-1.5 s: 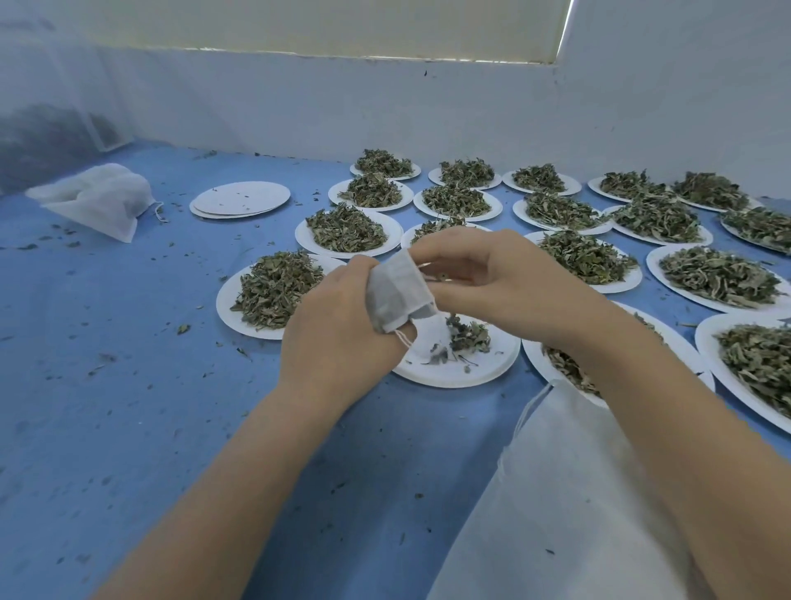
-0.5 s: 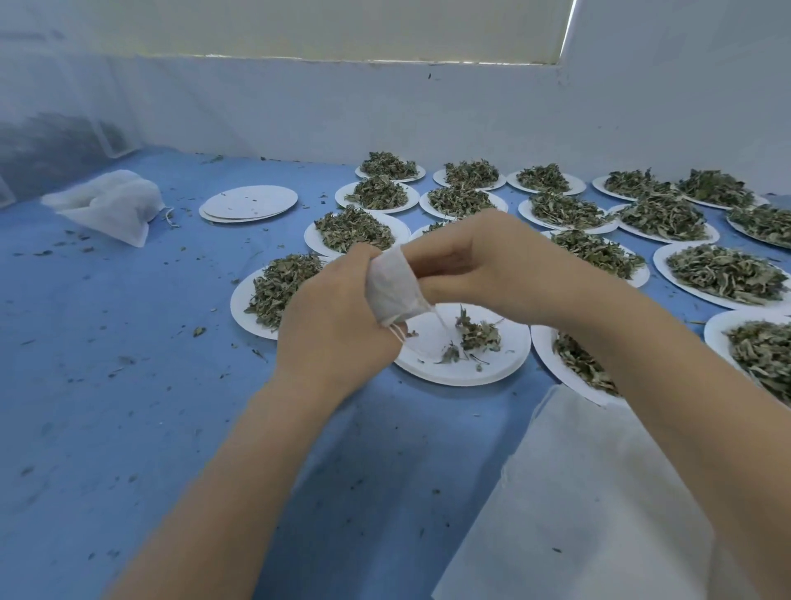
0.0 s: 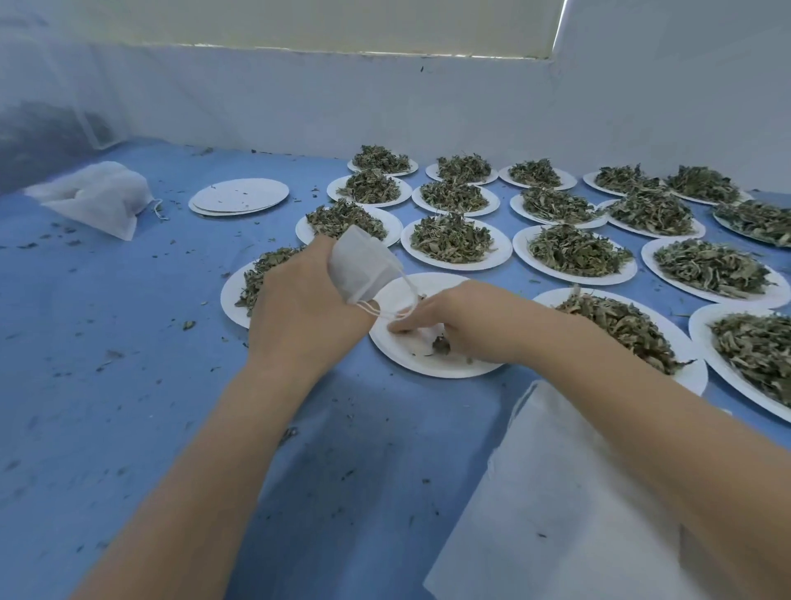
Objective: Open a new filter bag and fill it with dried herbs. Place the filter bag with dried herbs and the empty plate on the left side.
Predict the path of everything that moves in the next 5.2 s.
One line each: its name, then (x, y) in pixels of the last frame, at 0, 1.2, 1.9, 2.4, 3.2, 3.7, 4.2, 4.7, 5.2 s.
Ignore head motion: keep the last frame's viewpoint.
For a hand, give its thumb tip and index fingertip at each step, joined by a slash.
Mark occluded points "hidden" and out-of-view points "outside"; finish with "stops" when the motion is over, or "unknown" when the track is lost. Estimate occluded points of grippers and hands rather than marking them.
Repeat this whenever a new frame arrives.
white drawstring filter bag: (360, 267) (367, 280) (400, 290) (402, 280) (372, 250) (151, 149) (138, 173) (93, 193) (126, 193)
white paper plate: (438, 327) (438, 327) (438, 327) (438, 327) (448, 294) (272, 176) (222, 179) (227, 182) (239, 188)
small clump of dried herbs: (441, 341) (456, 328) (425, 263) hidden hidden hidden hidden hidden hidden
left hand: (380, 287)/(345, 276) (370, 303)/(352, 273) (402, 321)/(386, 282) (415, 320)/(395, 265) (391, 285)/(362, 261) (200, 170)/(160, 168) (159, 190)/(109, 179) (155, 170)/(139, 151) (223, 214)/(267, 200)
right hand: (456, 319)/(383, 327) (430, 342)/(430, 329) (392, 293)/(373, 273) (425, 265)/(400, 239) (425, 357)/(466, 244) (251, 227)/(317, 151) (196, 204)/(263, 169) (202, 188)/(244, 164) (235, 218)/(252, 186)

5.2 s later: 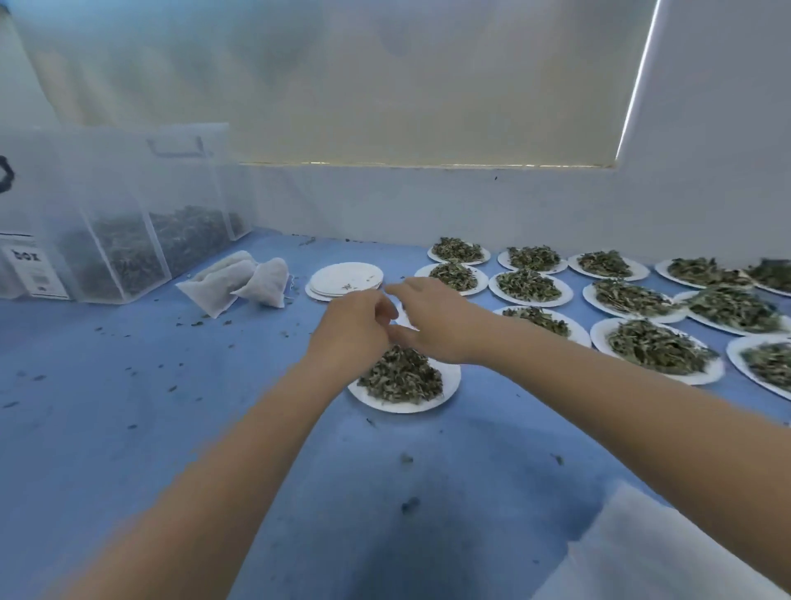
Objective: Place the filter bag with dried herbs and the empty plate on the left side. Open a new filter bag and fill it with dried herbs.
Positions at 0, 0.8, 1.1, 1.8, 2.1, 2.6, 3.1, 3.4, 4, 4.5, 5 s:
white drawstring filter bag: (606, 563) (611, 596) (603, 543) (478, 391) (502, 382) (518, 389) (450, 376) (365, 360) (343, 360) (342, 354) (364, 353)
left hand: (367, 321)/(396, 309) (629, 498)/(611, 485) (600, 411)/(594, 433) (450, 299)/(461, 310) (484, 300)/(493, 308) (511, 303)/(523, 308) (477, 397)/(458, 333) (388, 355)/(368, 316) (355, 373)/(350, 329) (353, 369)/(353, 326) (382, 367)/(374, 331)
right hand: (378, 326)/(384, 297) (623, 511)/(626, 497) (615, 412)/(621, 410) (479, 341)/(484, 331) (501, 331)/(553, 348) (507, 352)/(516, 378) (472, 332)/(469, 367) (370, 316)/(362, 336) (382, 352)/(390, 332) (406, 329)/(396, 328) (372, 351)/(361, 350)

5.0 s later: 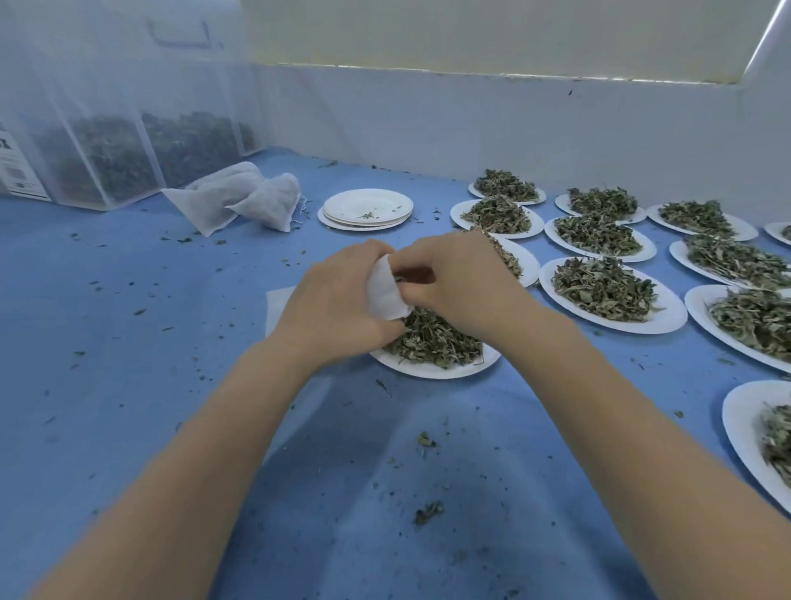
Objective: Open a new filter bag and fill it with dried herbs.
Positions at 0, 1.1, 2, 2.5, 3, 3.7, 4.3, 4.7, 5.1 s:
white drawstring filter bag: (381, 292) (351, 290) (361, 292) (355, 289) (357, 292) (372, 292) (364, 287) (373, 299) (366, 283)
heap of dried herbs: (430, 332) (424, 327) (427, 335) (426, 331) (427, 316) (422, 332) stops
left hand: (403, 313)/(398, 265) (353, 316)/(352, 269) (391, 306)/(372, 273) (373, 312)/(359, 266) (372, 317)/(363, 269) (386, 314)/(380, 271) (383, 306)/(373, 266) (385, 324)/(376, 273) (395, 301)/(374, 269)
right hand: (391, 289)/(377, 286) (407, 285)/(408, 285) (366, 306)/(341, 283) (411, 303)/(424, 293) (425, 269)/(419, 266) (385, 284)/(407, 253) (401, 333)/(390, 279) (397, 298)/(390, 282) (380, 277)/(383, 245)

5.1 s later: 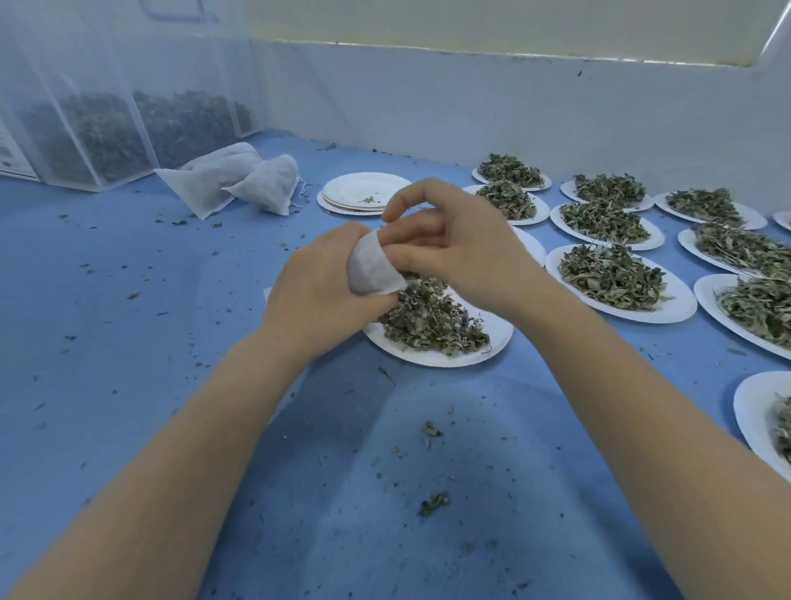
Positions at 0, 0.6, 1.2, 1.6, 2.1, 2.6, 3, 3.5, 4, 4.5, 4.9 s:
white drawstring filter bag: (370, 267) (375, 267) (367, 258) (345, 251) (352, 267) (370, 282) (360, 266) (358, 264) (366, 273) (366, 271) (372, 266)
left hand: (399, 287)/(378, 253) (402, 286)/(386, 246) (357, 288)/(356, 232) (335, 284)/(322, 247) (339, 297)/(335, 259) (367, 307)/(359, 263) (363, 299)/(352, 259) (355, 291)/(346, 250) (379, 294)/(360, 247) (393, 292)/(370, 239) (396, 289)/(376, 222)
right hand: (385, 261)/(388, 227) (389, 267)/(379, 253) (394, 256)/(375, 238) (386, 343)/(387, 308) (433, 277)/(422, 273) (397, 270)/(379, 266) (398, 264)/(376, 244) (390, 233)/(395, 241) (384, 267)/(363, 251) (385, 272)/(361, 256) (384, 275)/(353, 252)

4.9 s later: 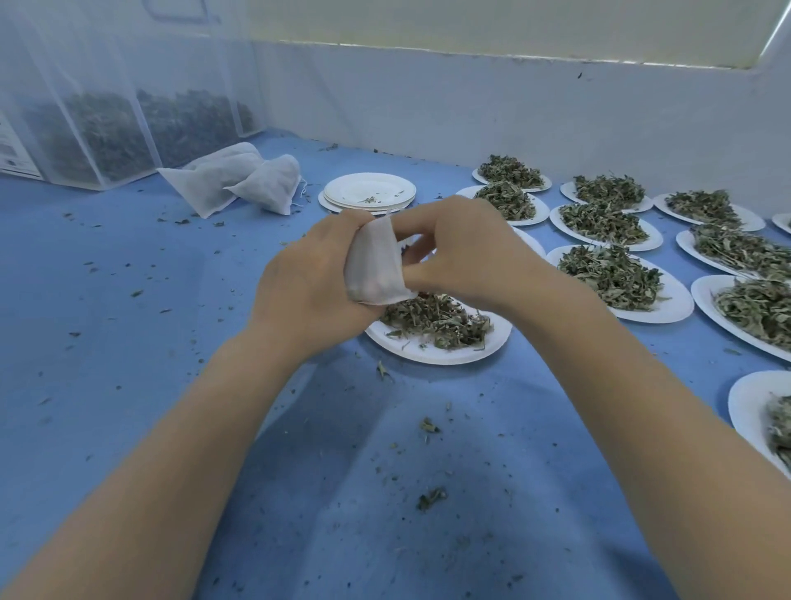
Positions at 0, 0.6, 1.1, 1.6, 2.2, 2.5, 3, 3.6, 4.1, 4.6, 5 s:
white drawstring filter bag: (372, 265) (367, 270) (369, 272) (372, 281) (370, 275) (372, 273) (380, 278) (349, 255) (352, 262) (369, 285) (363, 266)
heap of dried herbs: (434, 320) (434, 320) (425, 309) (424, 297) (412, 309) (417, 320) (417, 320) (417, 320) (412, 300) (418, 288) (411, 280)
left hand: (396, 287)/(376, 222) (360, 297)/(358, 256) (364, 299)/(360, 258) (366, 301)/(362, 261) (398, 294)/(372, 270) (390, 296)/(379, 256) (425, 304)/(385, 278) (352, 291)/(341, 248) (352, 294)/(343, 248) (372, 305)/(362, 258) (399, 292)/(372, 250)
right hand: (384, 273)/(353, 250) (463, 348)/(443, 280) (436, 324)/(433, 309) (452, 271)/(432, 275) (375, 265)/(365, 256) (382, 286)/(361, 270) (390, 284)/(353, 274) (398, 247)/(400, 234) (414, 275)/(411, 269) (397, 277)/(385, 257) (396, 270)/(394, 252)

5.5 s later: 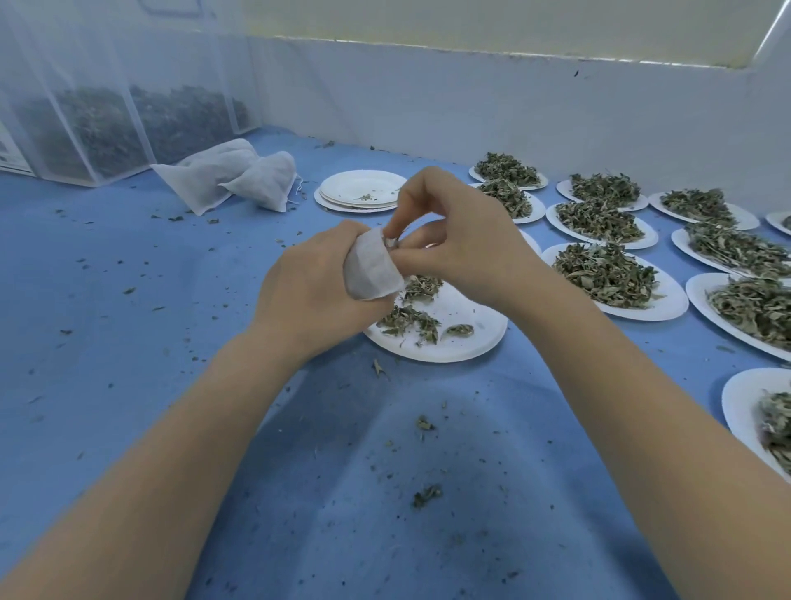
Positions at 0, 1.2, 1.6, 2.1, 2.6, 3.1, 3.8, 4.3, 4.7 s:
white drawstring filter bag: (370, 267) (384, 280) (356, 246) (346, 246) (357, 259) (362, 277) (363, 259) (366, 257) (377, 262)
heap of dried herbs: (413, 303) (417, 315) (417, 315) (408, 311) (408, 313) (411, 267) (397, 246) (419, 323) (419, 323)
left hand: (400, 286)/(380, 245) (410, 286)/(385, 255) (361, 268)/(347, 228) (343, 267)/(333, 217) (355, 285)/(347, 233) (355, 298)/(352, 250) (376, 285)/(359, 239) (382, 282)/(365, 238) (395, 288)/(376, 252)
right hand: (391, 257)/(398, 220) (377, 288)/(394, 302) (422, 241)/(402, 239) (419, 283)/(399, 263) (385, 304)/(398, 287) (413, 258)/(401, 257) (387, 265)/(371, 247) (381, 255)/(365, 233) (388, 259)/(364, 246)

